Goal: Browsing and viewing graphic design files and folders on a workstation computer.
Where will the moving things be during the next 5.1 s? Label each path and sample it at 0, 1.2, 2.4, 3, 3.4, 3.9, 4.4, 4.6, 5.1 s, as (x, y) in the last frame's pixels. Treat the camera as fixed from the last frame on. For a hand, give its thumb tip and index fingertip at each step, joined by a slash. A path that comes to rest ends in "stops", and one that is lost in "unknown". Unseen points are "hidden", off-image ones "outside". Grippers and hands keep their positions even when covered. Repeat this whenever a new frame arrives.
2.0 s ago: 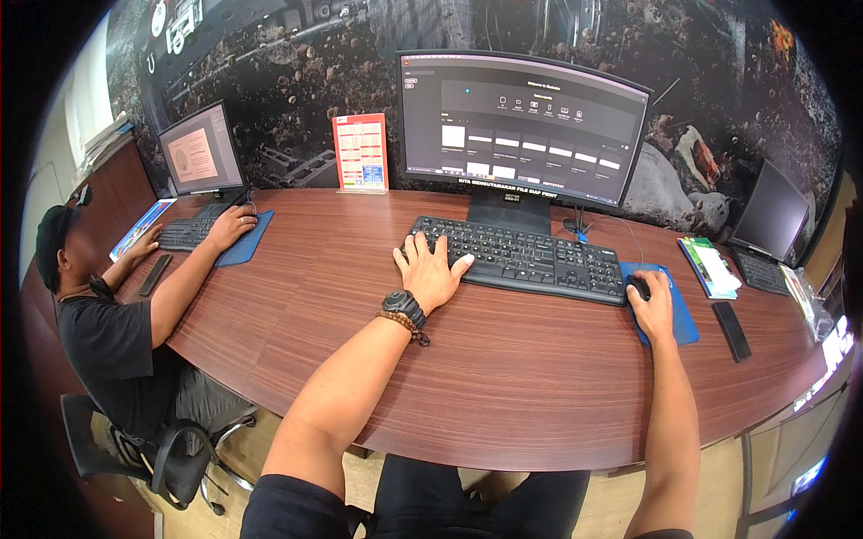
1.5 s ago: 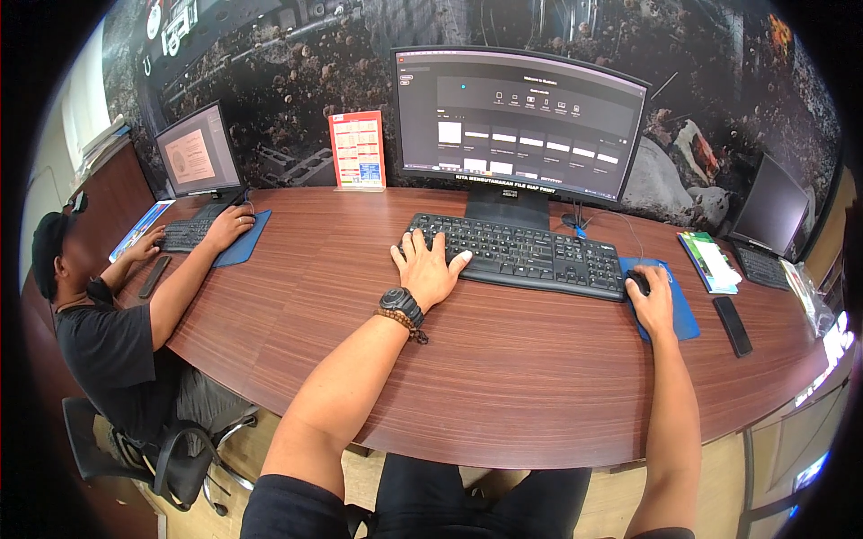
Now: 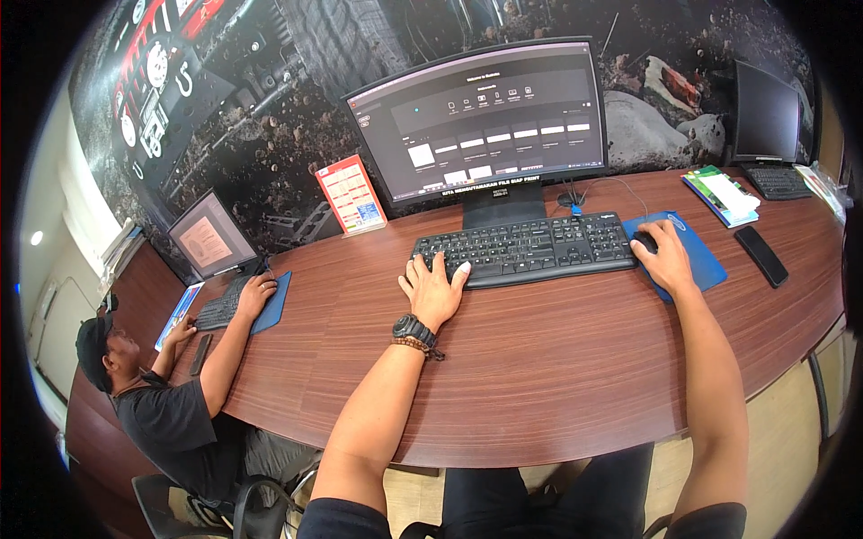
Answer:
right hand: (637, 244)/(643, 229) (641, 248)/(634, 249) (642, 249)/(635, 248) (641, 244)/(643, 230) (641, 244)/(644, 231) (648, 241)/(650, 225) stops

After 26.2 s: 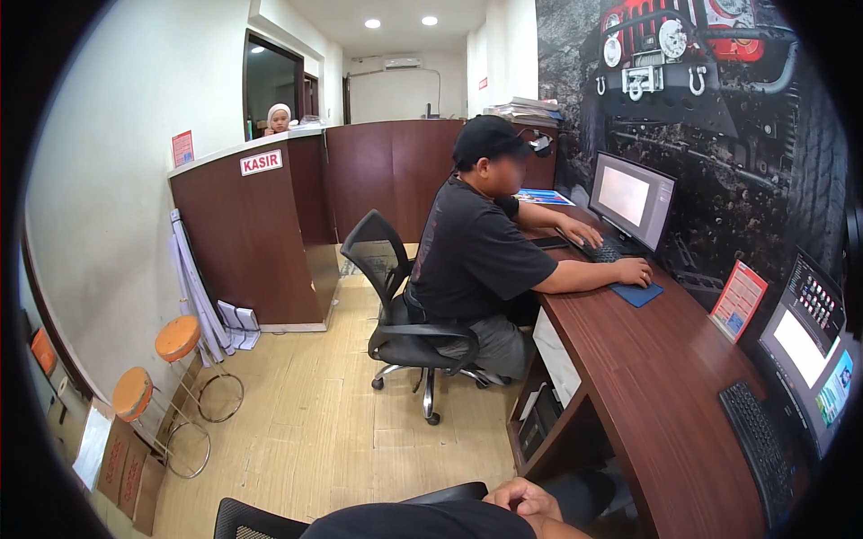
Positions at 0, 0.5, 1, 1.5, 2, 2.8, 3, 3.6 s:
right hand: (511, 504)/(467, 510) (516, 499)/(475, 507) (565, 508)/(552, 526) unknown

